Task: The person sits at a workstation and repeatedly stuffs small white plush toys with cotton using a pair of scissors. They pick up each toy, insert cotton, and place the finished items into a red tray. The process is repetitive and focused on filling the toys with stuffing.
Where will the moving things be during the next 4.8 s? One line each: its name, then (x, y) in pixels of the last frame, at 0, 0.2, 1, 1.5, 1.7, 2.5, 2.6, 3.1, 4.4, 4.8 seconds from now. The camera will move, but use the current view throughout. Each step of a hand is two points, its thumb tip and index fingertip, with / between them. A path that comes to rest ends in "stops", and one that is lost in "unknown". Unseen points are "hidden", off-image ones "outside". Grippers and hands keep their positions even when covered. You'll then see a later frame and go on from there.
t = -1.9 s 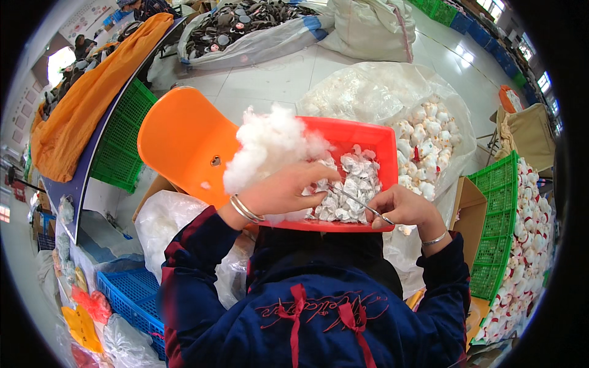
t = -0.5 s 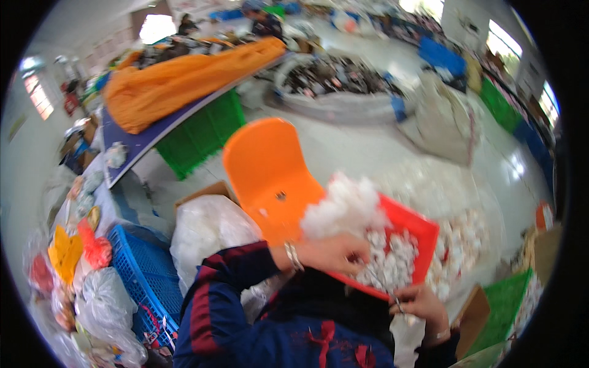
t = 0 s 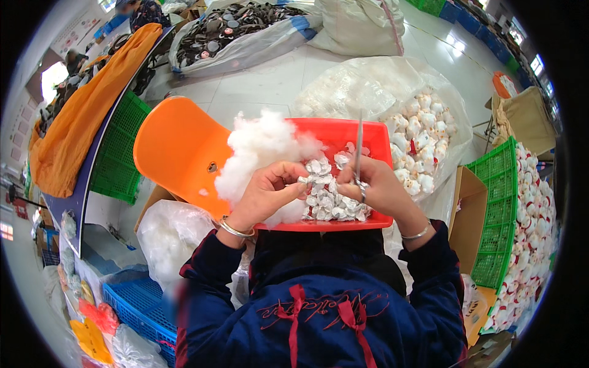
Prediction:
metal scissors: (358, 158) (328, 159) (318, 171) (327, 161) (335, 153) (338, 149) (337, 148) (345, 150) (347, 149) (346, 154)
small white plush toy shell: (304, 181) (312, 180) (317, 185) (314, 173) (315, 165) (317, 175) (319, 176) (332, 164) (322, 169) (322, 174)
left hand: (302, 187)/(305, 178) (308, 185)/(311, 176) (314, 185)/(317, 181) (313, 175)/(308, 176) (313, 168)/(312, 160) (299, 174)/(310, 168) (308, 174)/(314, 171) (321, 173)/(321, 169) (322, 173)/(324, 171) (321, 179)/(322, 178)
right hand: (340, 192)/(344, 183) (320, 186)/(318, 174) (326, 188)/(327, 180) (324, 182)/(328, 175) (323, 174)/(327, 168) (328, 182)/(326, 179) (327, 181)/(324, 178) (326, 175)/(327, 168) (325, 173)/(328, 163) (327, 180)/(329, 171)

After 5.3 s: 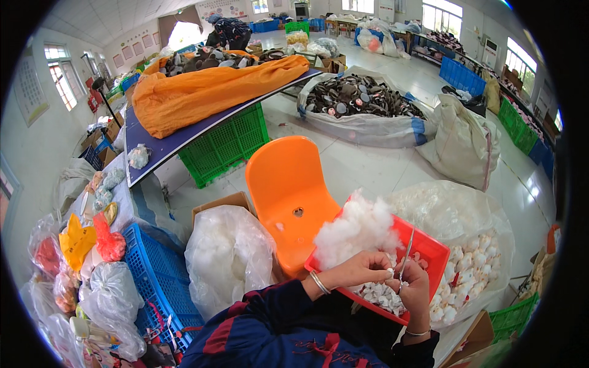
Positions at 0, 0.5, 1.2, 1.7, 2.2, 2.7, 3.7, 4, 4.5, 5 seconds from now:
metal scissors: (405, 260) (419, 268) (397, 267) (393, 274) (389, 281) (396, 282) (386, 279) (398, 277) stops
small white plush toy shell: (390, 271) (373, 261) (361, 262) (361, 247) (360, 249) (382, 236) (384, 240) (385, 240) stops
left hand: (386, 277)/(388, 276) (369, 265)/(369, 263) (361, 266)/(357, 264) (363, 250)/(359, 247) (362, 254)/(359, 250) (379, 230)/(385, 232) (381, 236)/(386, 239) (383, 242)/(386, 240) (384, 246)/(387, 242) (386, 247)/(385, 252)
right hand: (387, 282)/(395, 273) (406, 290)/(416, 273) (395, 287)/(403, 269) (387, 289)/(395, 269) (400, 296)/(399, 285) (392, 305)/(395, 289) (386, 300)/(395, 288) (394, 297)/(402, 285) stops

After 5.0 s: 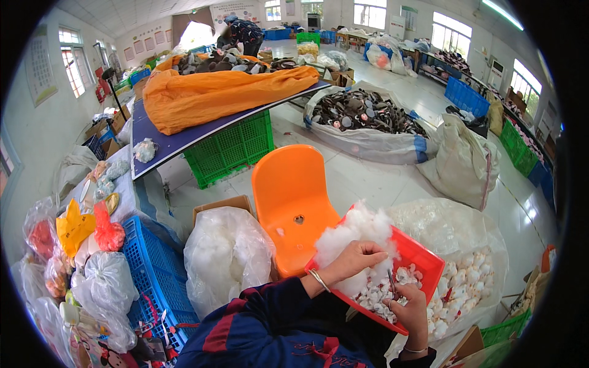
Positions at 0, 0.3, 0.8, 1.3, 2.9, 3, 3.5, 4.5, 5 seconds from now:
small white plush toy shell: (386, 254) (371, 259) (369, 256) (372, 265) (372, 261) (372, 262) (373, 265) (373, 267) (378, 263)
left hand: (384, 257)/(383, 261) (373, 261)/(370, 265) (371, 254)/(373, 255) (374, 265)/(376, 265) (371, 261)/(375, 260) (370, 261)/(374, 260) (376, 263)/(376, 263) (374, 267)/(377, 265) (377, 261)/(379, 261)
right hand: (386, 303)/(394, 291) (387, 303)/(395, 287) (390, 309)/(403, 287) (391, 307)/(400, 290) (397, 308)/(402, 292) (399, 308)/(404, 293) (395, 308)/(402, 290) (399, 311)/(413, 281) (398, 304)/(403, 291)

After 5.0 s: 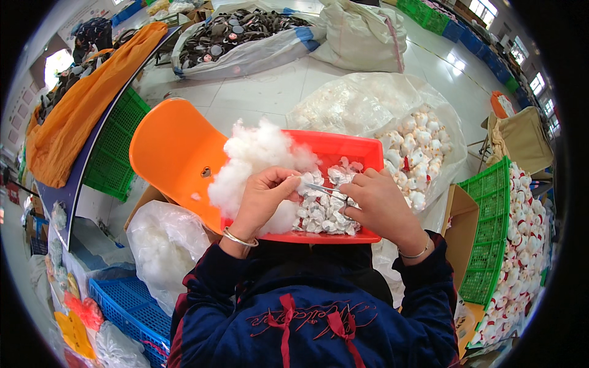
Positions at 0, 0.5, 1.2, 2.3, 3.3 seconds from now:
metal scissors: (329, 191) (321, 182) (320, 185) (321, 187) (327, 182)
small white plush toy shell: (295, 180) (286, 173) (284, 179) (290, 178) (284, 177)
small tuft of white cotton: (305, 183) (295, 176) (293, 179) (296, 179) hidden
left hand: (293, 179)/(296, 177) (284, 170)/(286, 170) (282, 180)/(285, 172) (283, 175)/(287, 173) (279, 173)/(283, 173)
right hand: (348, 213)/(346, 196) (345, 208)/(343, 179) (347, 211)/(344, 184) (345, 209)/(341, 189) (349, 210)/(347, 180)

